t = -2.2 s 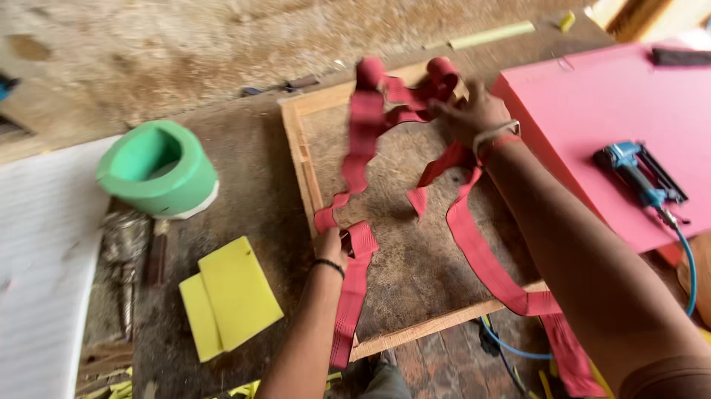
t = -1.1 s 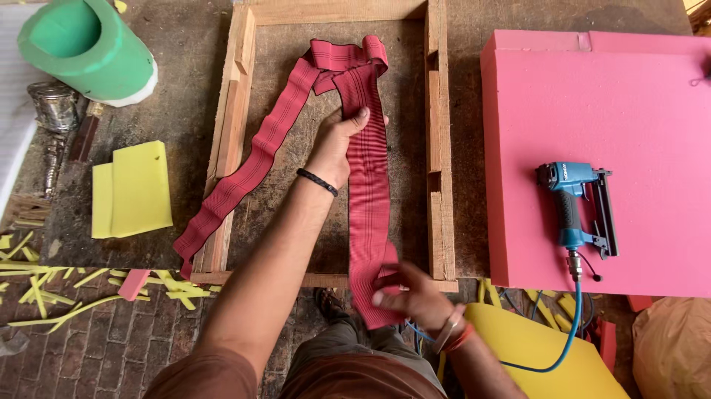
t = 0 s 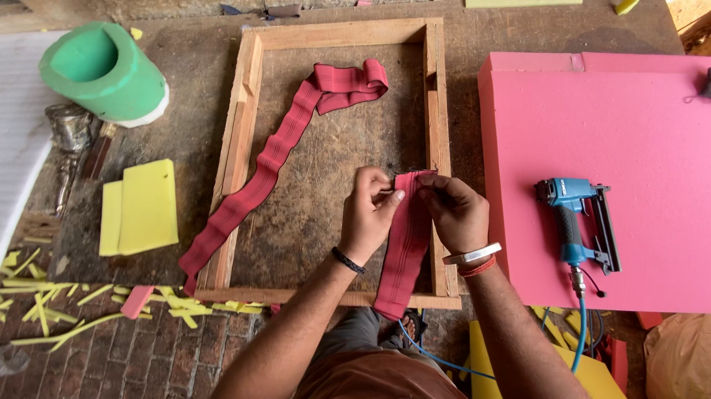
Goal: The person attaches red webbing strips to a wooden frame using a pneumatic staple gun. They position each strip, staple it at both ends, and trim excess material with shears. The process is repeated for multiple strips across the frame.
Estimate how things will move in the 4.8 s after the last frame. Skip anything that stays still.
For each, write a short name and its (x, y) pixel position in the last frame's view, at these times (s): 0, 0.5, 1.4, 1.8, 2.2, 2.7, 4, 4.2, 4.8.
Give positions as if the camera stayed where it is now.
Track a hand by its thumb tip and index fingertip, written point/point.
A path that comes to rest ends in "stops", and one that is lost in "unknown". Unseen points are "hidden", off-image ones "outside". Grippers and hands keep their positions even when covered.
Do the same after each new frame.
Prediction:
red webbing strip: (404, 246) (412, 233) (411, 225) (417, 184) (415, 149) (417, 136) (420, 144) stops
red webbing strip: (270, 164) (270, 164) (270, 164) (270, 164) (270, 164) (270, 164) (270, 164) (293, 164) (272, 171)
blue pneumatic staple gun: (575, 219) (575, 219) (575, 219) (578, 224) (588, 220) outside (425, 18) (420, 22) (559, 120)
left hand: (403, 192)/(395, 183) (415, 157)/(420, 137) (420, 141)/(416, 133) (409, 64)/(405, 60) (406, 31)/(403, 33) (418, 30)/(415, 31) (382, 82)/(377, 77) (381, 103)/(374, 88) (370, 131)/(363, 127)
right hand: (422, 195)/(423, 180) (427, 161)/(434, 135) (434, 144)/(438, 133) (538, 246)/(587, 228) (561, 233)/(594, 220) (444, 21)/(450, 26) (422, 37)/(428, 42) (418, 36)/(423, 44) (532, 139)/(556, 109)

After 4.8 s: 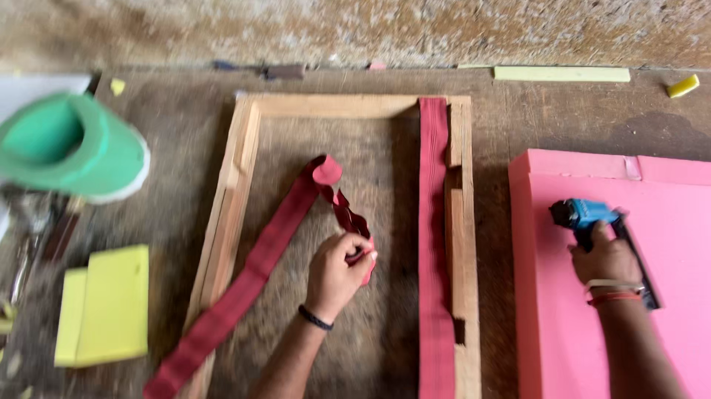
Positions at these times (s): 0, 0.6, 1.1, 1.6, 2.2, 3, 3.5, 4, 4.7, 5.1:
red webbing strip: (261, 257) (269, 275) (345, 318) (282, 354) (389, 306) (367, 311) (372, 311) (381, 264) (394, 226) (402, 227)
blue pneumatic staple gun: (600, 235) (582, 267) (582, 267) (582, 267) (582, 267) (582, 267) (582, 267) (590, 251) (465, 129) (426, 102)
left hand: (375, 251)/(367, 247) outside/(370, 328) outside outside (315, 396)/(338, 397) (374, 228)/(350, 201) (394, 219)/(393, 207) (392, 139)/(392, 141) (399, 104)/(400, 106) (406, 109)/(403, 110)
right hand: (564, 246)/(593, 214) (392, 346)/(380, 322) (409, 251)/(385, 235) (334, 254)/(313, 243) (406, 285)/(388, 276) (397, 241)/(410, 227) (411, 222)/(412, 206) (539, 263)/(584, 250) (462, 151)/(467, 152) (426, 116)/(431, 122)

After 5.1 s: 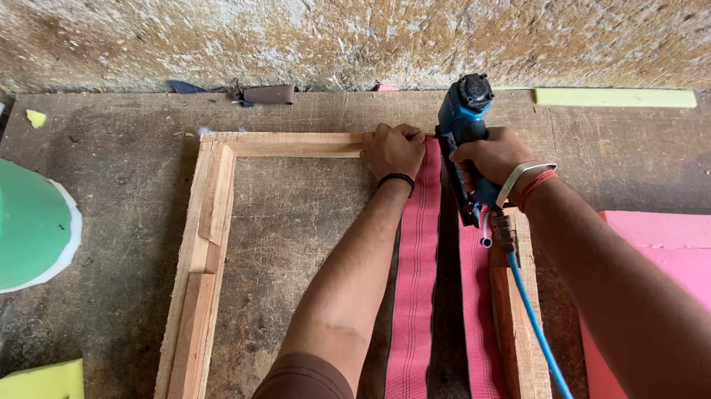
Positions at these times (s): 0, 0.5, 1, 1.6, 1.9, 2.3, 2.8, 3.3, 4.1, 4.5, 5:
red webbing strip: (477, 294) (477, 294) (477, 294) (477, 294) (477, 294) (482, 392) outside outside outside outside outside
red webbing strip: (416, 277) (413, 274) (409, 276) (403, 283) (414, 322) outside stops
blue pneumatic staple gun: (467, 144) (466, 146) (451, 139) (433, 139) (522, 214) (600, 334) (581, 311) stops
left hand: (420, 138)/(416, 138) (418, 136)/(417, 137) (422, 147)/(403, 122) (410, 147)/(391, 126) (417, 164)/(393, 139) (480, 344)/(463, 320) outside outside outside outside outside
right hand: (457, 156)/(462, 163) (456, 159)/(462, 167) (440, 154)/(446, 164) (423, 157)/(429, 165) (516, 242)/(529, 212) (576, 388)/(596, 353) outside outside outside outside outside

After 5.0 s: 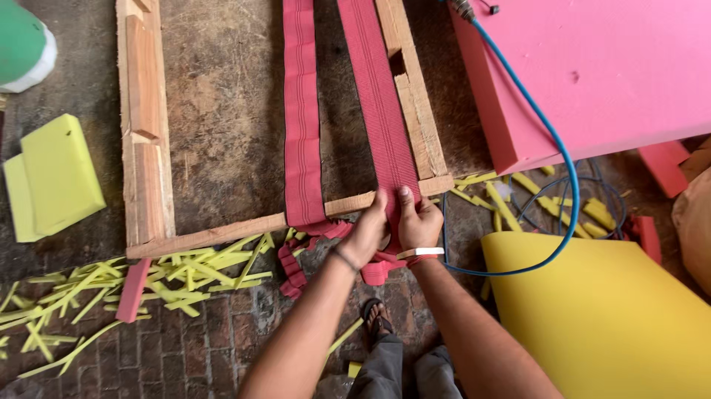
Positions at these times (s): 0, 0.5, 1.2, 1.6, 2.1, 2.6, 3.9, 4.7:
red webbing strip: (380, 105) (390, 122) (380, 106) (371, 96) (349, 37) (347, 28) (347, 88) (278, 6)
blue pneumatic staple gun: (461, 6) (461, 6) (461, 6) (461, 6) (461, 6) outside (446, 234) (400, 101)
left hand: (383, 195)/(403, 194) (403, 185)/(412, 193) (403, 192)/(412, 212) (400, 211)/(413, 228) (413, 212)/(415, 221) (420, 219)/(417, 237) (421, 217)/(422, 225) (400, 246)/(395, 241)
right hand: (405, 186)/(400, 190) (400, 219)/(394, 227) (405, 185)/(409, 117) (404, 190)/(408, 118) (443, 91)/(446, 70) (444, 10)/outside (429, 257)/(440, 241) (380, 138)/(389, 91)

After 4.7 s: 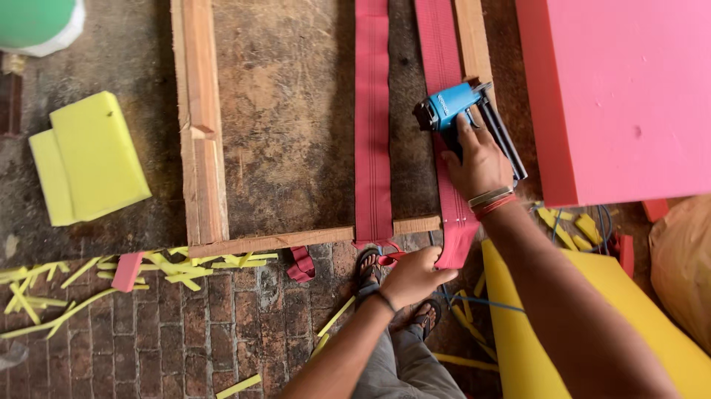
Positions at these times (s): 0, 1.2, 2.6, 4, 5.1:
red webbing strip: (442, 67) (486, 65) stops
red webbing strip: (372, 122) (398, 86) (397, 124) (410, 138) (397, 91)
blue pneumatic staple gun: (467, 124) (470, 122) (465, 123) (452, 258) (542, 170)
left hand: (451, 262)/(443, 254) (408, 104)/(420, 108) (421, 237)/(421, 245) (429, 250)/(419, 269) (409, 252)/(409, 246)
right hand: (447, 160)/(463, 117) (414, 222)/(429, 157) (452, 162)/(472, 112) (443, 281)/(461, 277) (540, 214)/(548, 158)

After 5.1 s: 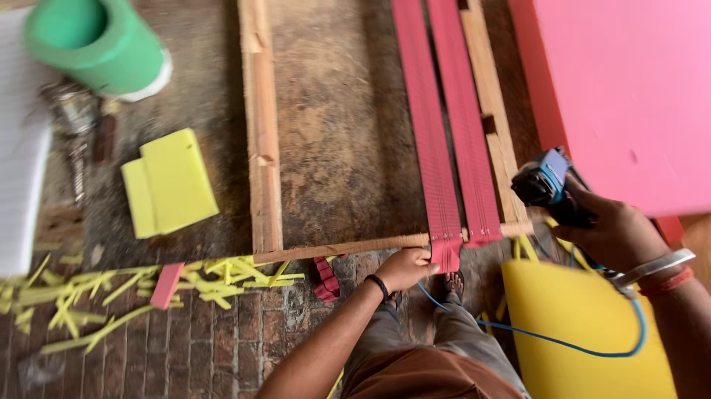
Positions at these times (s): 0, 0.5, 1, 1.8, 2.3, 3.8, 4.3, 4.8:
red webbing strip: (429, 127) (395, 89) stops
blue pneumatic staple gun: (555, 191) (442, 105) (451, 95) stops
left hand: (440, 264)/(439, 260) (360, 228)/(362, 222) (296, 265)/(300, 253) (178, 290)/(136, 282) (164, 281)/(143, 270) (191, 255)/(179, 243) (252, 285)/(232, 277) (266, 279)/(285, 254)
right hand: (556, 228)/(560, 180) (446, 126)/(436, 105) (373, 163)/(367, 143) (294, 221)/(289, 202) (230, 209)/(226, 191) (207, 191)/(204, 177) (290, 232)/(285, 213) (412, 204)/(409, 184)

